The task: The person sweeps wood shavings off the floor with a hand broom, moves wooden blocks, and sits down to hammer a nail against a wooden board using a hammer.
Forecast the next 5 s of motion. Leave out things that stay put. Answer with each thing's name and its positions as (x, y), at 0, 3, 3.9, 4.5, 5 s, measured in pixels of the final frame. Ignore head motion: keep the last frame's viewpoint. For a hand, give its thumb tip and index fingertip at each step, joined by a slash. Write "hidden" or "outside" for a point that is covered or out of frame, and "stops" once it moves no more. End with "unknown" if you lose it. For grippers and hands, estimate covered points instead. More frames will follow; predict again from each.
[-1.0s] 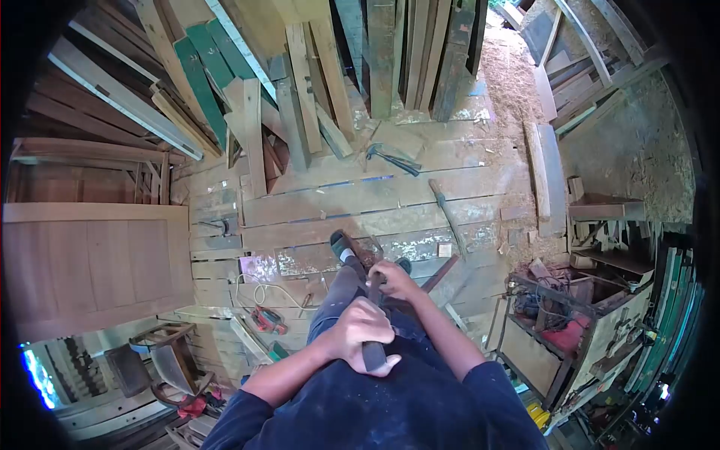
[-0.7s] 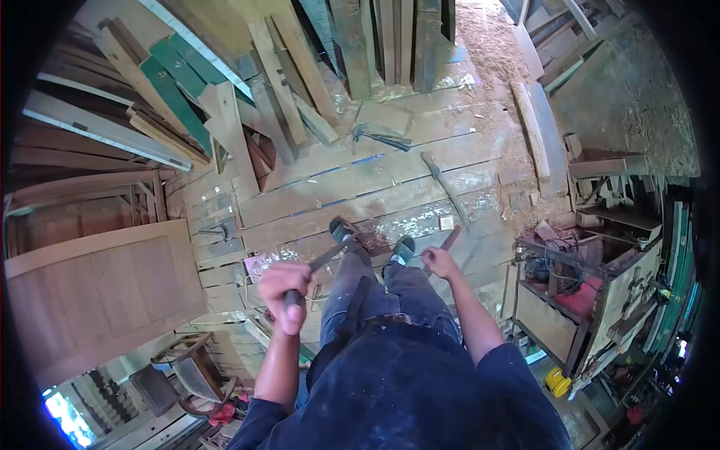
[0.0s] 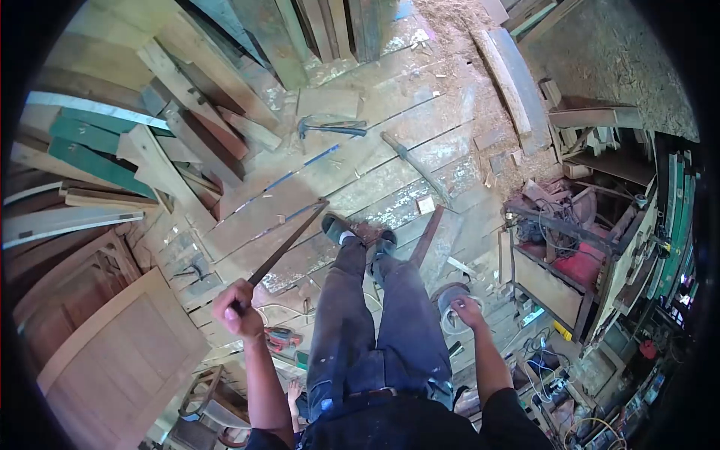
long dark metal crowbar: (281, 250) (320, 220) (413, 292) (404, 253) (398, 252)
thick weathered wooden board: (436, 242) (436, 242) (436, 242) (440, 263) (445, 262)
left hand: (227, 309)/(241, 307) (200, 283)/(214, 282) (387, 296)/(381, 288) (452, 314)/(439, 305) unknown
right hand: (451, 303)/(452, 299) (406, 260)/(415, 245) (400, 350)/(402, 347) (411, 308)/(417, 309) unknown

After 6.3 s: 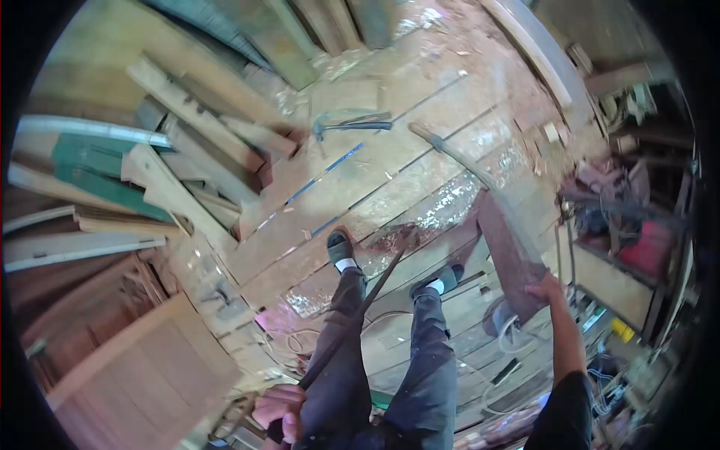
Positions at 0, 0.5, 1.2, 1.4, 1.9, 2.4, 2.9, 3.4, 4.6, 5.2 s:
long dark metal crowbar: (356, 321) (268, 330) (220, 329) (220, 329) (233, 311) (311, 301) (401, 272) (468, 269) (528, 217) (519, 221)
thick weathered wooden board: (513, 250) (452, 233) (260, 234) (259, 239) (305, 232) (449, 232) (510, 268) (516, 272) (513, 248) (506, 255)
left hand: (290, 416)/(292, 418) (257, 397)/(257, 406) (223, 372)/(225, 382) (220, 371)/(227, 380) (210, 366)/(220, 374) (228, 362)/(233, 372) (279, 324)/(289, 350) (489, 278)/(462, 295) (539, 220)/(529, 227) (536, 217)/(529, 226)
right hand: (526, 286)/(542, 270) (452, 239)/(458, 216) (241, 251)/(237, 212) (230, 254)/(241, 222) (282, 236)/(317, 234) (459, 257)/(478, 260) (540, 290)/(524, 298) (550, 294)/(540, 304) (559, 250)/(555, 252) (547, 274)/(549, 271)

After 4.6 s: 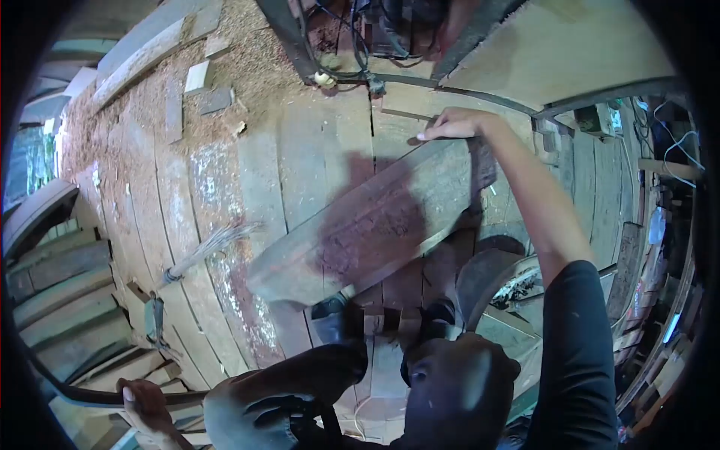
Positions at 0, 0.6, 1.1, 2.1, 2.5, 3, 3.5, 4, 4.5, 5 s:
long dark metal crowbar: (118, 399) (140, 392) (160, 405) (251, 281) (254, 248) (257, 263) stops
thick weathered wooden board: (377, 219) (380, 241) (386, 242) (374, 205) (389, 189) stops
small low wooden stool: (388, 337) (388, 337) (388, 337) (388, 337) (388, 337) (388, 337) (388, 337) (396, 353) (385, 385) (398, 377)
left hand: (120, 386)/(135, 401) (125, 374)/(139, 391) (149, 387)/(158, 394) (258, 245)/(251, 236) (259, 230)/(245, 215) (282, 340)/(277, 333) (357, 382)/(345, 369) (378, 381)/(362, 371) (357, 381)/(341, 373) (347, 380)/(333, 373)
right hand: (419, 138)/(435, 137) (461, 193)/(462, 178) (333, 305)/(280, 281) (350, 195)/(334, 163) (364, 202)/(347, 166) (366, 200)/(346, 167) stops

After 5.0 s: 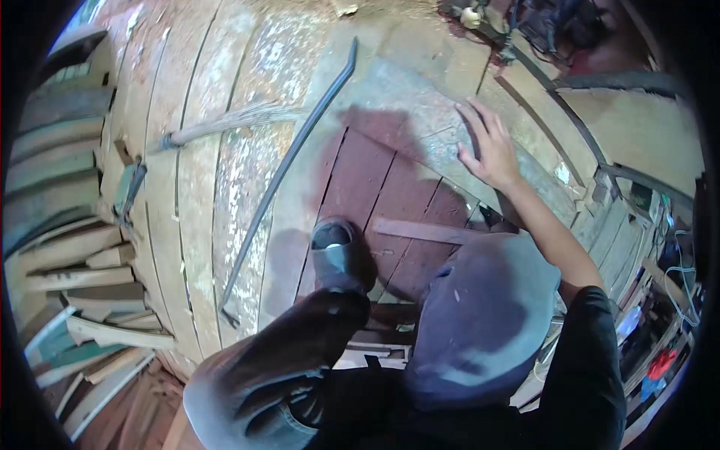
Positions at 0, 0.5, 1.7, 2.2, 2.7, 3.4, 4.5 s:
long bent nail: hidden hidden hidden hidden (462, 353) (405, 265) (475, 226)
left hand: (324, 327)/(310, 315) (304, 319)/(292, 308) (247, 302)/(240, 291) (223, 316)/(215, 303) (123, 330)/(113, 314) (391, 271)/(398, 263) (167, 182)/(165, 167)
right hand: (463, 144)/(463, 105) (479, 150)/(474, 108) (463, 281)/(464, 273) (455, 260)/(458, 256) (452, 366)/(455, 350) (424, 273)/(428, 267) (479, 239)/(496, 238)

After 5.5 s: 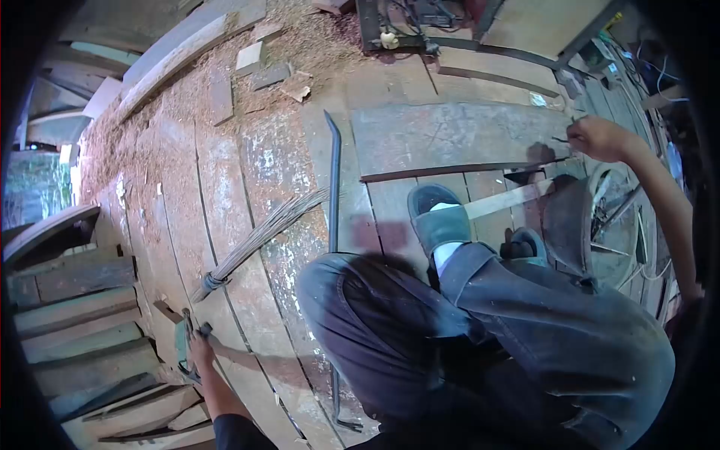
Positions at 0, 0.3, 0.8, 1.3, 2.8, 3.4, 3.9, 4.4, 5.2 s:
claw hammer: (200, 343) (221, 353) (211, 361) (507, 322) (533, 180) (524, 180) (506, 166) stops
long bent nail: (561, 139) (530, 140) (477, 148) hidden (466, 135) (465, 137) (457, 136) (452, 138) (459, 144)
left hand: (205, 339)/(198, 330) (223, 356)/(219, 341) (201, 345)/(184, 338) (376, 315)/(382, 275) (454, 140)/(451, 131) (454, 143)/(449, 138) stops
right hand: (577, 145)/(579, 143) (544, 145)/(541, 139) (497, 149)/(489, 140) (504, 148)/(472, 173) (531, 209)/(521, 195) (524, 208)/(513, 203) (509, 200)/(500, 192) (508, 193)/(498, 188) (510, 189)/(500, 184)

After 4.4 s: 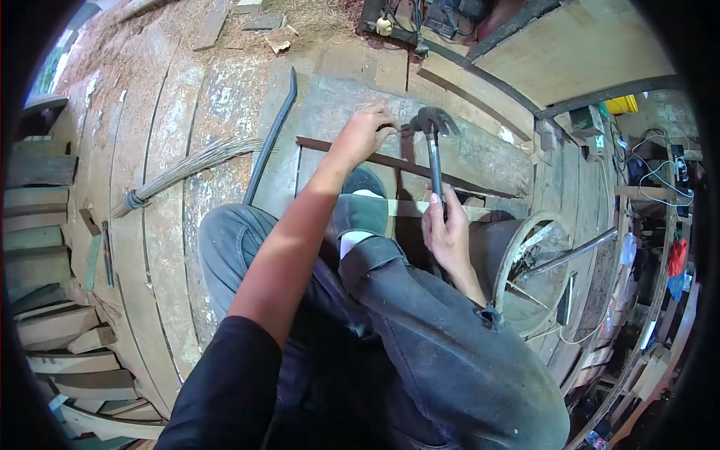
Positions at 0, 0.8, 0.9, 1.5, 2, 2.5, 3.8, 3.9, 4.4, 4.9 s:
claw hammer: (435, 165) (438, 170) (445, 170) (479, 189) (478, 189) (465, 199) (441, 176) (439, 174) (450, 175) (440, 175)
long bent nail: (398, 129) (403, 138) (405, 137) (415, 141) (405, 132) (396, 130) (402, 135) stops
left hand: (393, 131)/(395, 124) (394, 132)/(395, 127) (394, 132)/(395, 127) (403, 143)/(404, 132) (394, 135)/(395, 125) stops
right hand: (433, 197)/(426, 190) (436, 195)/(429, 187) (440, 201)/(434, 193) (470, 215)/(461, 205) (471, 214)/(461, 203) (458, 216)/(452, 203) (434, 217)/(446, 179) stops

